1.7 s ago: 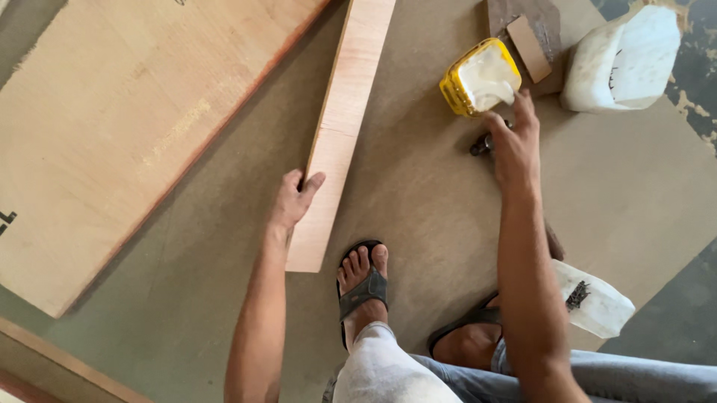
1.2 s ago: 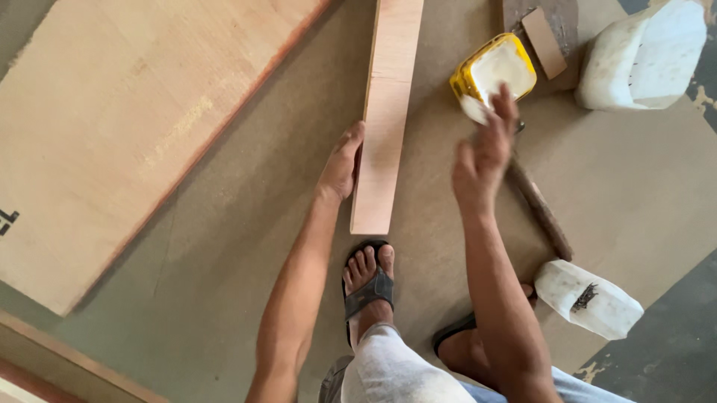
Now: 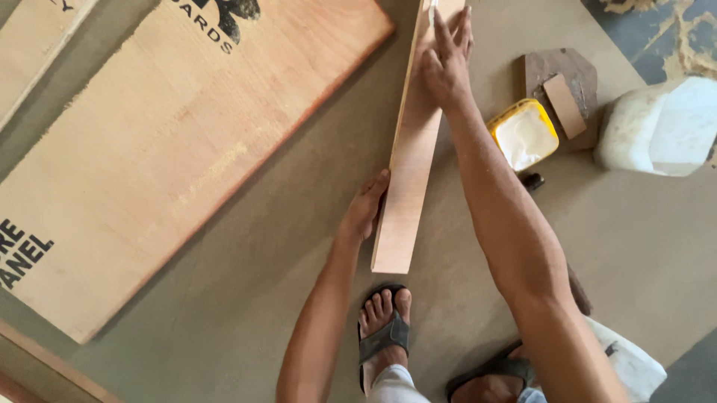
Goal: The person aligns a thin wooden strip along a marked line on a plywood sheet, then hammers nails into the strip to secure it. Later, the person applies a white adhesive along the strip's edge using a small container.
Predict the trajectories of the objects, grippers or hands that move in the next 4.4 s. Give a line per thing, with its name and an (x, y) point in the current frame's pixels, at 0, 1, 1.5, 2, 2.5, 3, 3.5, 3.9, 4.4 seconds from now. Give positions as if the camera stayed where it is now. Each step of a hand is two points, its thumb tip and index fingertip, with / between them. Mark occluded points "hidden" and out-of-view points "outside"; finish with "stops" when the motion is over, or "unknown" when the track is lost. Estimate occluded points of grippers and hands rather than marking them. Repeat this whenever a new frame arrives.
long narrow plywood strip: (417, 129) (419, 160) (420, 157) (417, 162) (415, 168) (415, 172) (419, 167) (412, 158) (413, 165)
left hand: (385, 172)/(401, 180) (385, 194)/(399, 191) (397, 207)/(398, 194) (387, 203)/(409, 191) (395, 203)/(414, 198) (396, 205)/(423, 198) (402, 200)/(423, 197) (396, 197)/(411, 192) (394, 200)/(411, 195)
right hand: (432, 55)/(437, 11) (472, 196)/(498, 168) (449, 236)/(471, 208) (444, 229)/(478, 197) (506, 209)/(543, 172) (531, 213)/(549, 180) (470, 214)/(469, 180) (418, 157)/(403, 122) (411, 182)/(405, 153)

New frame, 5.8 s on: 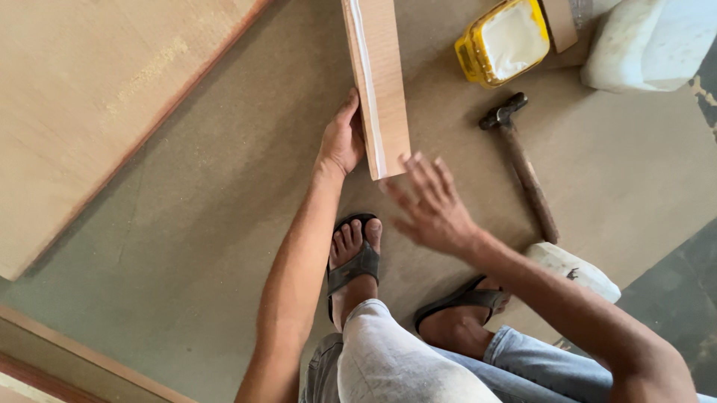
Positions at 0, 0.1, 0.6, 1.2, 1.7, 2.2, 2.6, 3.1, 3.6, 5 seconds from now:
long narrow plywood strip: (379, 65) (378, 59) (371, 32) (371, 33) (351, 15) outside outside (348, 32) (353, 48) (360, 52)
left hand: (351, 92)/(372, 87) (351, 90)/(372, 87) (352, 83)/(371, 80) (351, 84)/(372, 82) (330, 86)/(356, 84) (315, 93)/(341, 89) (316, 87)/(341, 82) (331, 99)/(357, 95) (334, 111)/(355, 107) (336, 102)/(354, 96)
right hand: (395, 211)/(396, 166) (419, 166)/(440, 116) (479, 80)/(512, 40) (449, 109)/(451, 69) outside outside outside (355, 16)/outside (373, 70)/(381, 41) (450, 93)/(497, 36)

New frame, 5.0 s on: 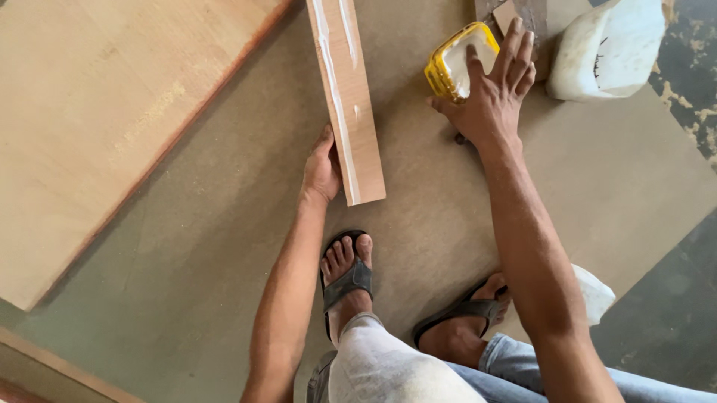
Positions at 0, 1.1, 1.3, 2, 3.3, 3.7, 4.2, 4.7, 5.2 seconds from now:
long narrow plywood strip: (345, 81) (341, 72) (341, 71) (344, 69) (348, 71) (315, 95) (269, 101) (267, 99) (274, 69)
left hand: (327, 128)/(344, 121) (324, 114)/(346, 111) (324, 112)/(345, 108) (327, 114)/(343, 103) (328, 112)/(345, 101) (295, 156)/(326, 145) (240, 200)/(279, 187) (237, 190)/(278, 181) (243, 135)/(283, 129)
right hand: (432, 110)/(469, 54) (367, 64)/(352, 21) (363, 81)/(351, 40) (377, 182)/(374, 134) (449, 134)/(461, 87) (399, 144)/(405, 107) outside (300, 8)/outside (291, 37)/outside

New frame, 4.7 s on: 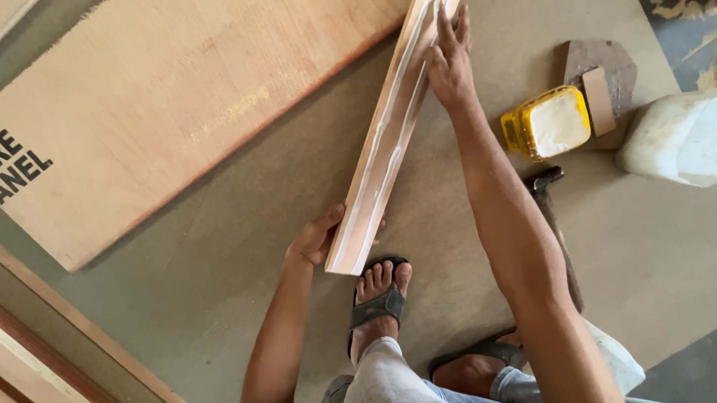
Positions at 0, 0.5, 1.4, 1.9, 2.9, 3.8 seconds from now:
long narrow plywood strip: (391, 129) (409, 105) (444, 101) (459, 113) (449, 129) (452, 112)
left hand: (341, 205)/(372, 204) (363, 156)/(394, 158) (407, 148)/(426, 153) (419, 155)/(435, 158) (415, 156)/(437, 158) (412, 150)/(443, 165)
right hand: (436, 51)/(444, 5) (427, 77)/(446, 30) (510, 159)/(550, 132) (514, 214)/(533, 181) (432, 217)/(445, 172) (445, 231)/(475, 198)

